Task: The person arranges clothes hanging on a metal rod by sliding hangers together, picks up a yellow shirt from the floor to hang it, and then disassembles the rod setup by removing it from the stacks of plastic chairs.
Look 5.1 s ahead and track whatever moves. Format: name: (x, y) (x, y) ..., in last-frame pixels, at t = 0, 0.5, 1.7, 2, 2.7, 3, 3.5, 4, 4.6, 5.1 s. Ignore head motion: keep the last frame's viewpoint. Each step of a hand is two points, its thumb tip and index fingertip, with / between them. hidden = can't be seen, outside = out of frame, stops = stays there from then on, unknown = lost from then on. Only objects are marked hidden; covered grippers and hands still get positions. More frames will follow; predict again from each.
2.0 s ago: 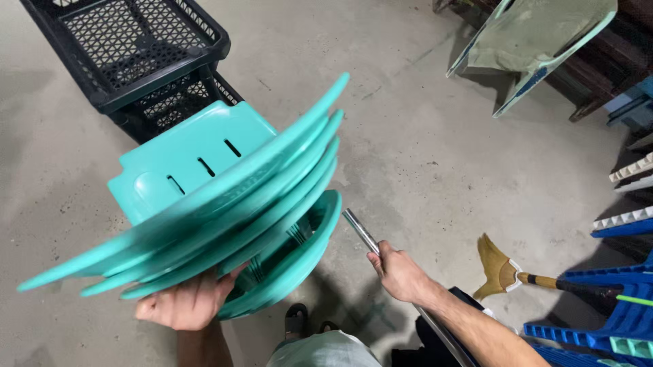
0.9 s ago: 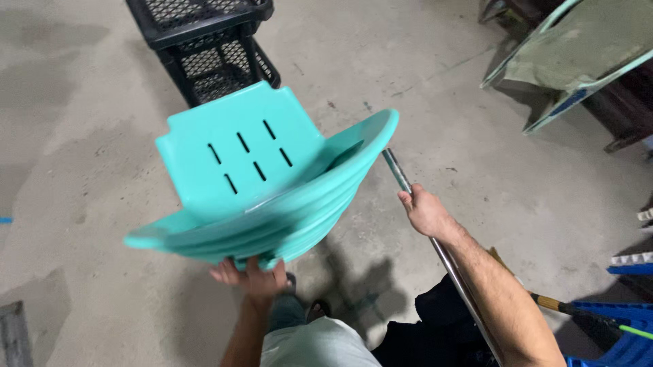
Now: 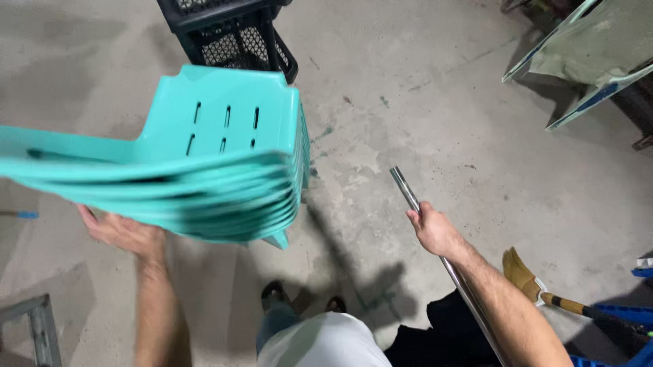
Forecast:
stack of teal plastic chairs: (209, 163) (214, 161) (194, 175) (173, 188) (168, 226) (179, 204) stops
black tiered basket rack: (233, 31) (233, 31) (233, 31) (233, 31) (233, 31) (233, 31) (233, 31) (233, 31) (233, 31) outside
metal clothes rod: (449, 267) (434, 272) (435, 273) (433, 267) (426, 266) (417, 260) (391, 259) (375, 241) (380, 242) (370, 239)
left hand: (135, 214)/(112, 193) (343, 226)/(344, 215) (281, 225)/(280, 206) (258, 233)/(254, 229) (314, 277)/(299, 271) (333, 192)/(324, 181) (364, 201)/(355, 204) (365, 196)/(365, 222) (244, 61)/(224, 28) (252, 62)/(250, 57)
right hand: (409, 214)/(420, 220) (396, 221)/(405, 223) (396, 224)/(404, 224) (399, 226)/(408, 227) (393, 225)/(402, 225) (390, 229)/(398, 229) (378, 251)/(385, 250) (358, 217)/(366, 188) (366, 227)/(369, 233) (356, 222)/(359, 233)

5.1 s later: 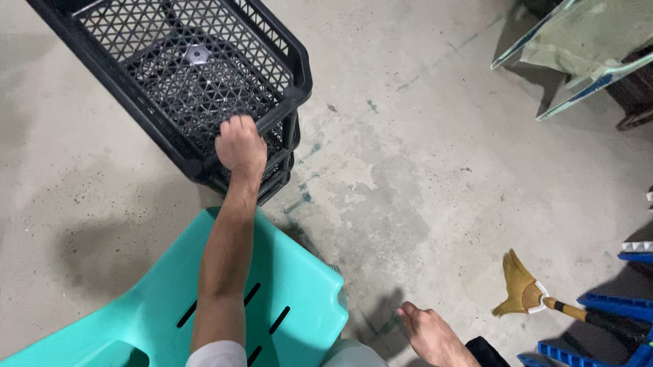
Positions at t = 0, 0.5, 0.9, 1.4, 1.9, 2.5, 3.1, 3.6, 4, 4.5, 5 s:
black tiered basket rack: (199, 82) (254, 94) (365, 105) (351, 124) (344, 119) (332, 135) (341, 130) (336, 147) (335, 152) (332, 154) (337, 167)
metal clothes rod: (420, 331) (420, 330) (417, 328) (417, 330) (416, 336) (446, 356) (451, 348) (451, 350) (447, 350) outside outside
left hand: (252, 132)/(249, 128) (270, 157)/(266, 152) (331, 176)/(334, 172) (383, 223)/(382, 208) (339, 204)/(329, 188) (387, 229)/(388, 222) (404, 216)/(390, 224) (372, 253)/(365, 239) (361, 257)/(357, 246) (383, 280)/(381, 266) (397, 303)/(389, 291)
right hand: (401, 312)/(405, 320) (399, 314)/(405, 320) (395, 309)/(398, 312) (394, 302)/(395, 305) (391, 305)/(394, 306) (401, 292)/(405, 288) (403, 285)/(407, 279) (401, 288)/(406, 282) (397, 285)/(402, 276) (394, 293)/(400, 282) (400, 302)/(402, 292)

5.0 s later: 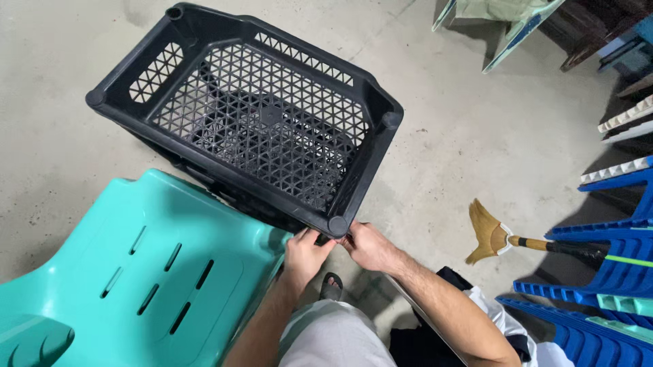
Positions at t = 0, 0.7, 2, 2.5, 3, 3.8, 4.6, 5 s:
black tiered basket rack: (255, 122) (254, 122) (241, 129) (248, 136) (254, 119) (276, 89) (253, 64) (303, 89)
metal clothes rod: (408, 301) (408, 259) (418, 248) (441, 251) (437, 261) (446, 264) (417, 267) (432, 282)
left hand: (336, 242)/(327, 232) (356, 225)/(352, 205) (412, 132)/(398, 92) (324, 235)/(276, 224) (349, 197)/(292, 190) (197, 146)/(200, 122) (299, 132)/(299, 133) (297, 187)/(299, 182)
right hand: (338, 239)/(340, 231) (359, 222)/(367, 206) (381, 204)/(388, 201) (388, 193)/(395, 192) (381, 200)/(391, 199) (392, 202)/(400, 200) (368, 207)/(375, 203) (364, 207)/(371, 207)

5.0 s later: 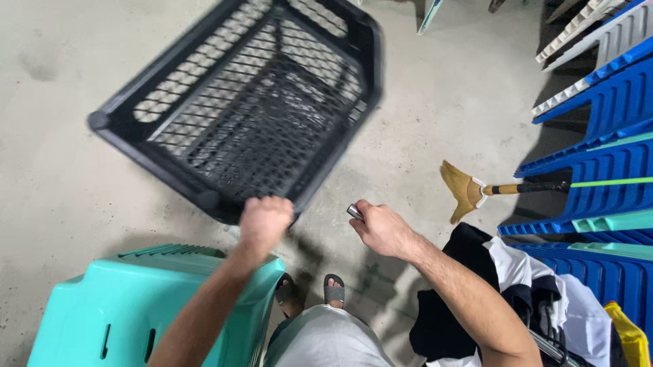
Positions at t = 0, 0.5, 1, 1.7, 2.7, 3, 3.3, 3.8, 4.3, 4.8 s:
stack of teal plastic chairs: (138, 316) (138, 316) (138, 316) (138, 316) (138, 316) (138, 316) (138, 316) outside outside (63, 355)
black tiered basket rack: (255, 112) (308, 118) (315, 130) (330, 155) (319, 138) stops
metal clothes rod: (439, 275) (500, 326) (494, 320) (513, 327) outside stops
left hand: (280, 216)/(280, 211) (332, 237)/(326, 224) (314, 237)/(312, 232) (340, 267)/(337, 260) (322, 346)/(311, 337) outside outside outside outside outside
right hand: (353, 222)/(360, 218) (344, 221)/(351, 216) (350, 218)/(348, 204) (407, 276)/(422, 249) (381, 275)/(388, 255) outside outside outside outside outside

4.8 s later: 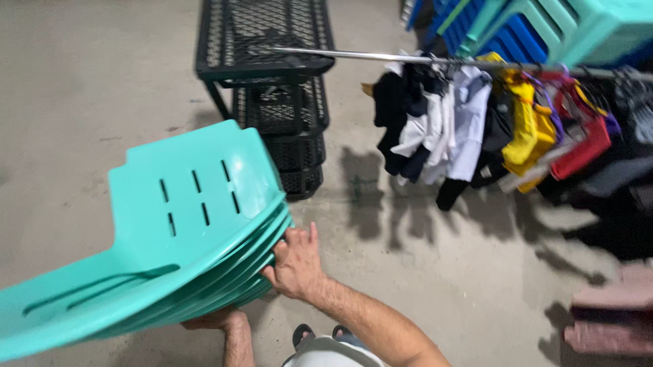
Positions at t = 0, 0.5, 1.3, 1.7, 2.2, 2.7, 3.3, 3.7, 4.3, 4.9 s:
stack of teal plastic chairs: (179, 240) (197, 243) (201, 252) (221, 228) (252, 223) (255, 207) (271, 213) (282, 212) (321, 211) (324, 211)
left hand: (191, 299)/(185, 287) (211, 307)/(157, 322) (148, 337)/(144, 303) (186, 314)/(184, 289) (233, 302)/(228, 281) (177, 306)/(183, 305) (218, 279)/(214, 271) (270, 305)/(258, 284) (187, 250)/(180, 252) (174, 249)/(182, 246)
right hand: (262, 269)/(271, 243) (280, 266)/(291, 242) (288, 255)/(298, 233) (310, 212)/(313, 185) (329, 193)/(324, 173) (285, 279)/(311, 239) (260, 299)/(281, 264) (341, 261)/(346, 240) (359, 249)/(367, 227) (354, 265)/(364, 244)

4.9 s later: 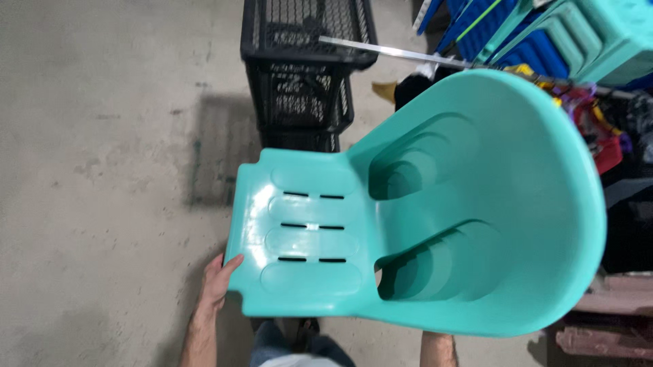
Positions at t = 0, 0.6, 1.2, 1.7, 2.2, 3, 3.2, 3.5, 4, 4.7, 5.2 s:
stack of teal plastic chairs: (398, 219) (378, 191) (378, 197) (339, 156) stops
metal clothes rod: (480, 67) (480, 67) (480, 67) (480, 67) (480, 67) (480, 67) (480, 67) (535, 30) (524, 45) (557, 48) (520, 46)
left hand: (240, 256)/(242, 252) (241, 237)/(239, 236) (246, 261)/(242, 253) (413, 253)/(420, 254) (472, 177)/(468, 173) (458, 106)/(446, 106) (416, 91)/(407, 97) (396, 63)/(394, 67) (390, 71)/(389, 72) (394, 83)/(395, 84) (438, 144)/(431, 144)
right hand: (437, 274)/(441, 253) (447, 245)/(452, 221) (436, 248)/(446, 231) (463, 234)/(457, 225) (535, 184)/(536, 171) (566, 103)/(563, 95) (545, 76)/(548, 62) (527, 76)/(527, 69) (522, 79)/(519, 69) (518, 84)/(535, 61) (503, 105)/(505, 82)

